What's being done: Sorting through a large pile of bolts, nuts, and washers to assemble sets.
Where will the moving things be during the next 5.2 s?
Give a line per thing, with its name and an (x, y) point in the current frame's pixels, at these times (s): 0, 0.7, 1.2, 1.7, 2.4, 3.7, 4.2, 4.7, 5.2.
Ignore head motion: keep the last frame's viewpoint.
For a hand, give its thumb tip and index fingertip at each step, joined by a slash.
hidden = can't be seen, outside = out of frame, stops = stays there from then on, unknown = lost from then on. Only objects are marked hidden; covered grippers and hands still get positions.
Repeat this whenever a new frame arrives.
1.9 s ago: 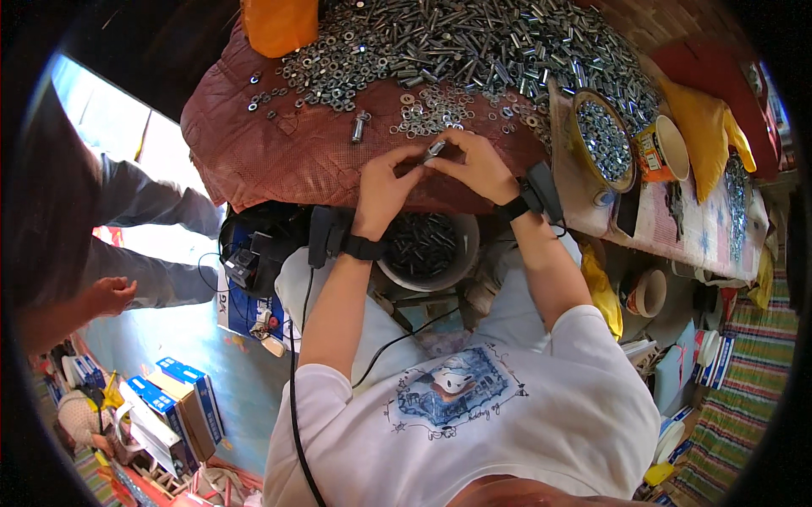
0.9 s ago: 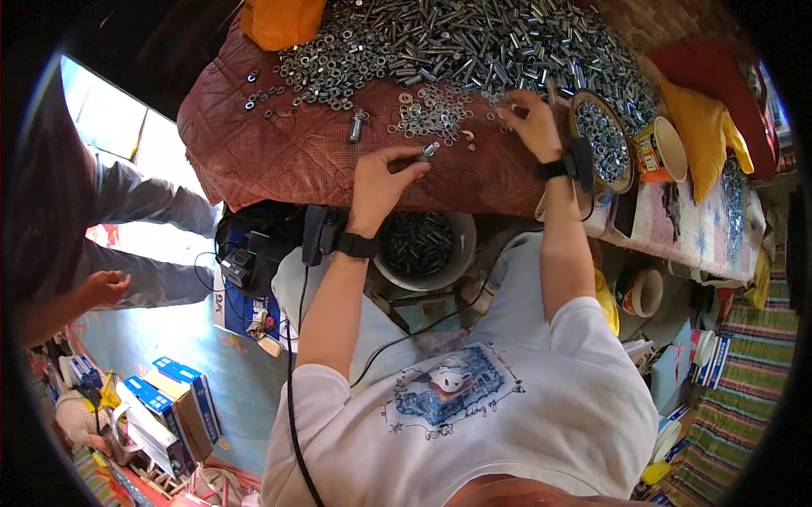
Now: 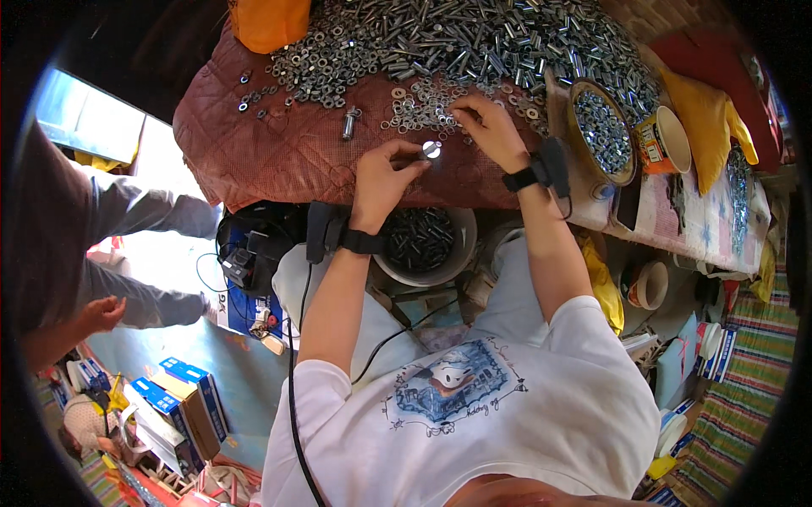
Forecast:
steel bolt: (430, 151) (423, 143) (424, 141) (406, 131) (410, 129) (438, 147) (438, 151) (441, 153) (442, 143)
hex nut: hidden hidden hidden hidden (432, 105) (461, 135) (457, 143) (459, 143) (455, 134)
left hand: (426, 166)/(421, 154) (421, 160)/(414, 155) (423, 161)/(419, 155) (410, 144)/(398, 136) (406, 154)/(398, 143) (423, 160)/(417, 148) (427, 163)/(420, 153) (431, 164)/(423, 155) (433, 160)/(423, 147)
right hand: (453, 116)/(450, 108) (444, 120)/(441, 112) (440, 131)/(430, 118) (395, 91)/(395, 84) (434, 113)/(437, 103) (470, 145)/(464, 124) (464, 150)/(458, 133) (465, 150)/(467, 139) (485, 124)/(470, 133)

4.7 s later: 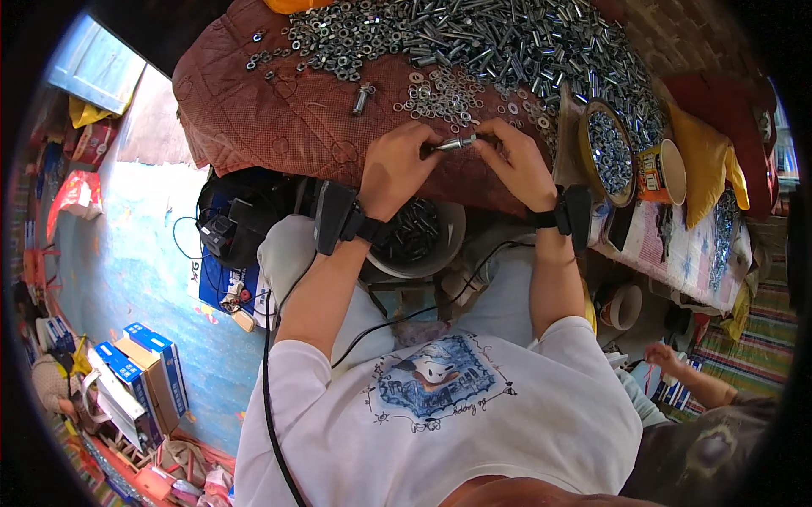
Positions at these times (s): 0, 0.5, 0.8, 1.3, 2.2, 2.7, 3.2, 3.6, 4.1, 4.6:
steel bolt: (452, 144) (454, 135) (448, 123) (440, 111) (448, 122) (441, 156) hidden hidden hidden hidden
steel bolt: hidden hidden hidden hidden hidden hidden hidden (526, 80) (414, 153) (388, 139)
hex nut: (472, 138) (468, 128) (456, 116) (445, 105) (452, 117) hidden hidden hidden hidden hidden
left hand: (440, 153)/(433, 143) (442, 150)/(433, 135) (443, 140)/(433, 131) (446, 125)/(429, 119) (438, 139)/(425, 130) (442, 162)/(431, 149) (436, 128)/(430, 116) (416, 120)/(413, 116) (411, 162)/(416, 167) (386, 152)/(391, 153)
right hand: (477, 145)/(481, 136) (501, 124)/(484, 130) (523, 121)/(493, 103) (509, 125)/(491, 106) (472, 133)/(475, 106) (458, 154)/(469, 147) (515, 79)/(518, 66) (513, 77)/(519, 69) (419, 229)/(426, 222) (396, 341)/(390, 329)

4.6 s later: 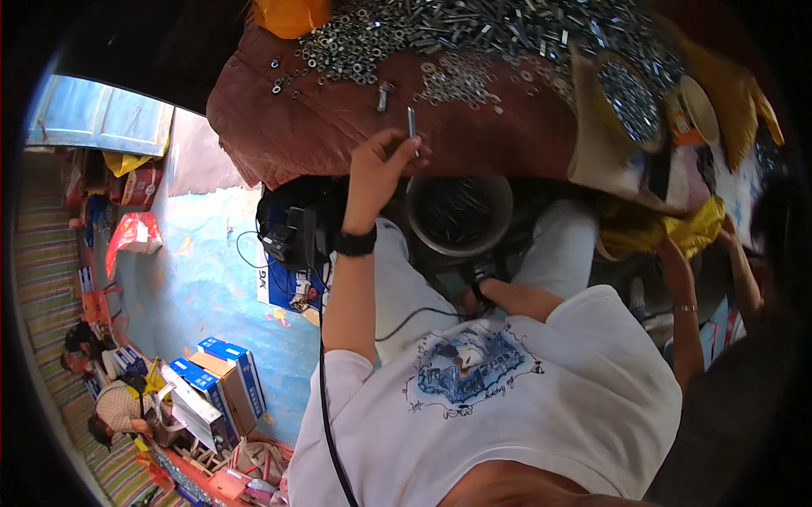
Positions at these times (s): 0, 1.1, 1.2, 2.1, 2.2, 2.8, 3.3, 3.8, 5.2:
steel bolt: (412, 128) (447, 102) (400, 102) (455, 104) (463, 114) (444, 113) (414, 102) (440, 110) (402, 82)
left hand: (413, 140)/(418, 140) (446, 118)/(458, 112) (401, 115)/(414, 107) (445, 121)/(451, 110) (452, 133)/(458, 122) (436, 131)/(442, 122) (413, 120)/(415, 96) (429, 129)/(431, 107) (398, 101)/(397, 86)
right hand: (463, 321)/(457, 310) (453, 266)/(452, 254) (465, 210)/(471, 212) (488, 99)/(487, 87) (480, 108)/(474, 91) (464, 118)/(448, 92) (500, 93)/(497, 76) (425, 132)/(433, 112) (444, 54)/(437, 43)

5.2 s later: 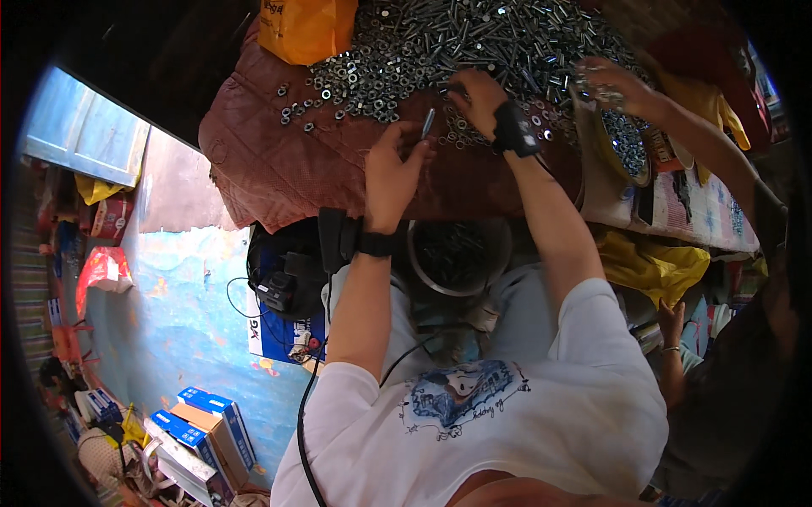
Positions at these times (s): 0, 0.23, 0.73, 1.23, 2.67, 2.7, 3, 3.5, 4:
steel bolt: (428, 124) (437, 134) (457, 155) (454, 148) (455, 141) (454, 141) (462, 150) (466, 154) (439, 142)
left hand: (423, 144)/(422, 129) (424, 150)/(422, 133) (446, 173)/(446, 152) (454, 165)/(451, 154) (461, 159)/(457, 151) (459, 158)/(454, 150) (462, 163)/(459, 154) (464, 173)/(460, 159) (443, 160)/(433, 147)
right hand: (455, 97)/(449, 85) (460, 123)/(454, 112) (446, 163)/(452, 137) (526, 140)/(528, 126) (498, 147)/(497, 135) (500, 145)/(499, 134) (497, 149)/(496, 141) (484, 150)/(485, 136) (441, 113)/(438, 104)

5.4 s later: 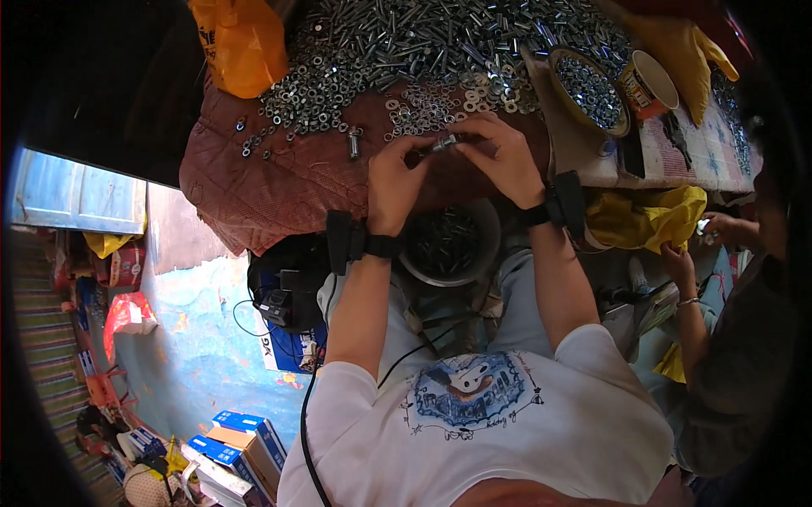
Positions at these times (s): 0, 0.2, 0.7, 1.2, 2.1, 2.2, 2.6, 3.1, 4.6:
steel bolt: (439, 146) (439, 147) (441, 145) (412, 132) (405, 130) (413, 132) (436, 157) (448, 176) hidden
hex nut: (452, 139) (453, 139) (454, 137) (417, 122) (410, 122) (418, 124) (444, 154) hidden hidden
left hand: (430, 159)/(429, 142) (427, 158)/(427, 142) (430, 160)/(428, 143) (417, 147)/(406, 138) (404, 142)/(392, 138) (415, 143)/(402, 137) (429, 168)/(424, 157) (444, 184)/(441, 164) (377, 131)/(373, 126)
right hand: (461, 148)/(455, 127) (462, 148)/(456, 128) (473, 120)/(464, 122) (474, 120)/(459, 107) (460, 122)/(449, 105) (455, 124)/(446, 107) (449, 162)/(449, 153) (461, 169)/(468, 164) (455, 78)/(454, 74)

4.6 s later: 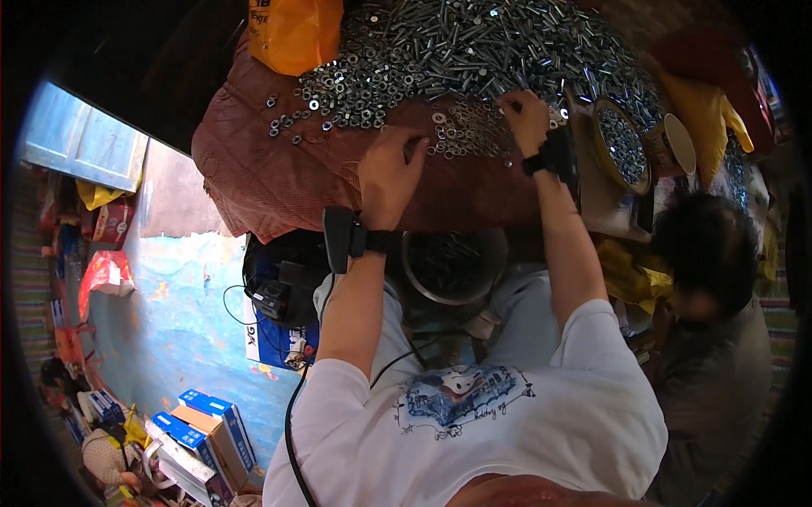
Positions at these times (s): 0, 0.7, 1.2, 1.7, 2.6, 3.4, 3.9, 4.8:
steel bolt: hidden (412, 127) (430, 134) (472, 179) (444, 156) (447, 159) (462, 169) (456, 156)
flat washer: hidden hidden hidden hidden hidden (512, 146) (475, 160) (457, 153)
left hand: (425, 141)/(419, 136) (419, 140)/(413, 135) (424, 144)/(421, 131) (454, 186)/(455, 169) (443, 174)/(442, 160) (446, 176)/(444, 164) (459, 184)/(457, 165) (459, 178)/(457, 168)
right hand: (500, 104)/(500, 99) (447, 116)/(453, 99) (458, 120)/(455, 104) (483, 186)/(475, 167) (522, 152)/(523, 141) (512, 147)/(513, 139) (479, 173)/(480, 150) (462, 168)/(462, 147)

